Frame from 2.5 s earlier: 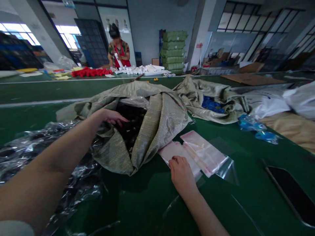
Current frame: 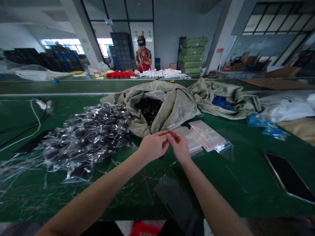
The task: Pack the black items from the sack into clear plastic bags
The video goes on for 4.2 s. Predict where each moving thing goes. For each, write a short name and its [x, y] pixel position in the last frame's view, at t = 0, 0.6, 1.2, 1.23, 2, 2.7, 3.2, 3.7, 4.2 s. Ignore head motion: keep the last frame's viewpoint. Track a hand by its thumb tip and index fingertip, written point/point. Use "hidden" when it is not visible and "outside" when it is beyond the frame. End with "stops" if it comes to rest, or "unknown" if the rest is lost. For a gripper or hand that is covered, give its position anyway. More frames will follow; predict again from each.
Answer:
black oval plastic item: [158, 152] [158, 152] [158, 152] [158, 152] [158, 152] [158, 152] [162, 144] [164, 137] [165, 139]
small clear plastic bag: [167, 139] [167, 139] [166, 137] [167, 137] [166, 136] [163, 132] [155, 131] [158, 131] [160, 132]
left hand: [168, 139]/[171, 136] [166, 135]/[165, 135] [164, 135]/[161, 139] [164, 136]/[161, 140] [163, 135]/[160, 139] [155, 128]/[152, 132] [154, 130]/[153, 131] [157, 130]/[156, 133] [161, 133]/[159, 135]
right hand: [168, 134]/[167, 131] [172, 134]/[168, 135] [169, 137]/[172, 145] [168, 137]/[172, 145] [167, 139]/[171, 147] [170, 135]/[171, 144] [162, 141]/[161, 137] [163, 138]/[164, 132] [162, 140]/[165, 133]

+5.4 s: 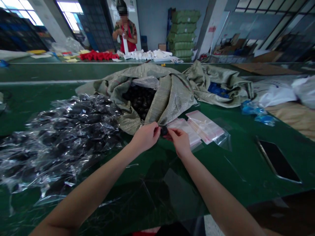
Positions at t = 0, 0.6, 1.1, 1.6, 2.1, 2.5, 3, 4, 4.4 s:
black oval plastic item: [164, 131] [151, 120] [144, 130] [146, 138] [150, 151] [150, 144] [153, 141] [158, 137] [160, 138]
small clear plastic bag: [163, 131] [155, 119] [151, 123] [151, 129] [151, 144] [150, 137] [152, 136] [158, 134] [160, 134]
left hand: [159, 129]/[157, 133] [144, 112]/[145, 119] [137, 112]/[139, 118] [142, 118]/[144, 123] [148, 133]/[147, 134] [149, 124]/[147, 132] [149, 119]/[147, 127] [163, 124]/[163, 123] [165, 123]/[161, 124]
right hand: [168, 130]/[168, 130] [165, 104]/[164, 109] [158, 110]/[158, 113] [156, 114]/[156, 116] [154, 131]/[155, 134] [152, 139]/[157, 137] [157, 129]/[156, 130] [165, 124]/[163, 124] [166, 124]/[163, 124]

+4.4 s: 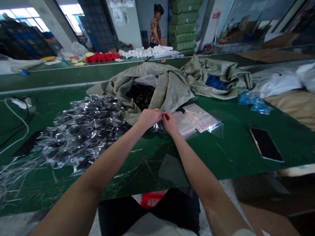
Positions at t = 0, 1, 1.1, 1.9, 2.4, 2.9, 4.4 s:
left hand: [162, 115]/[159, 116] [161, 113]/[162, 112] [162, 114]/[163, 113] [151, 105]/[153, 106] [133, 110]/[133, 112] [152, 120]/[152, 122] [154, 125]/[152, 130]
right hand: [163, 116]/[161, 116] [165, 116]/[163, 116] [165, 116]/[163, 116] [165, 115]/[164, 116] [167, 114]/[166, 115] [165, 115]/[166, 115] [163, 123]/[163, 121]

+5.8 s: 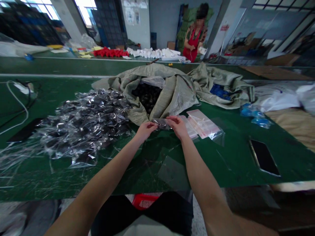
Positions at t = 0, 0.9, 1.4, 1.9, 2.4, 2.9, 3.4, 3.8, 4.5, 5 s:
black oval plastic item: [162, 125] [157, 124] [157, 125] [158, 125] [105, 101] hidden hidden hidden hidden hidden
small clear plastic bag: [162, 124] [157, 123] [157, 124] [157, 124] [105, 101] hidden hidden hidden hidden hidden
black oval plastic item: hidden hidden hidden hidden hidden hidden [145, 99] [158, 135] [158, 125] [158, 125]
small clear plastic bag: hidden hidden hidden hidden hidden [181, 125] [181, 125] [180, 122] [161, 114] [156, 112]
left hand: [158, 127]/[157, 127] [154, 126]/[152, 126] [156, 129]/[153, 128] [155, 127]/[153, 128] [107, 96]/[108, 101] [135, 103]/[134, 102] [147, 100]/[143, 98] [160, 140]/[160, 133] [151, 105]/[152, 107] [156, 108]/[153, 107]
right hand: [169, 121]/[170, 118] [163, 125]/[164, 122] [162, 125]/[164, 123] [164, 124]/[165, 123] [172, 121]/[172, 121] [177, 125]/[176, 127] [179, 121]/[180, 123] [185, 112]/[184, 112] [165, 107]/[167, 108] [156, 106]/[156, 106]

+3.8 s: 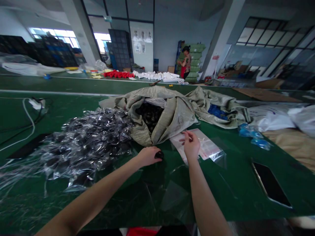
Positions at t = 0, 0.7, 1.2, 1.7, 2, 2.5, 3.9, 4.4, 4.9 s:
black oval plastic item: [159, 155] [160, 145] [160, 145] [160, 145] [160, 145] [160, 145] [159, 145] [157, 127] [159, 128]
small clear plastic bag: [181, 142] [162, 133] [157, 132] [156, 134] [158, 133] [158, 133] [146, 122] [150, 127] [151, 124]
left hand: [162, 161]/[161, 153] [153, 125]/[154, 127] [158, 128]/[155, 127] [157, 127]/[154, 127] [159, 129]/[158, 126] [156, 129]/[155, 130] [145, 124]/[144, 125] [152, 129]/[152, 130] [153, 127]/[152, 129]
right hand: [186, 134]/[185, 132] [167, 128]/[168, 128] [159, 127]/[158, 127] [160, 125]/[160, 126] [161, 125]/[160, 126] [162, 128]/[163, 129] [160, 148]/[160, 146] [158, 131]/[159, 125] [160, 133]/[161, 125]

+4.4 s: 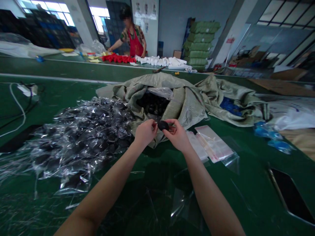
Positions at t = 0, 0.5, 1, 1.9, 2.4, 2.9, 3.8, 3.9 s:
black oval plastic item: [163, 125] [165, 126] [167, 128] [169, 126] [168, 125] [168, 124] [172, 130] [172, 129]
small clear plastic bag: [154, 123] [155, 120] [150, 120] [164, 128] [166, 128] [168, 128] [171, 131] [171, 131]
left hand: [156, 126]/[156, 127] [157, 123]/[156, 126] [160, 128]/[160, 128] [164, 128]/[163, 131] stops
right hand: [163, 130]/[165, 123] [165, 131]/[166, 122] [166, 132]/[166, 125] [171, 131]/[171, 120] [173, 128]/[171, 122] [176, 123]/[175, 121] [179, 124]/[177, 125] [180, 124]/[178, 125]

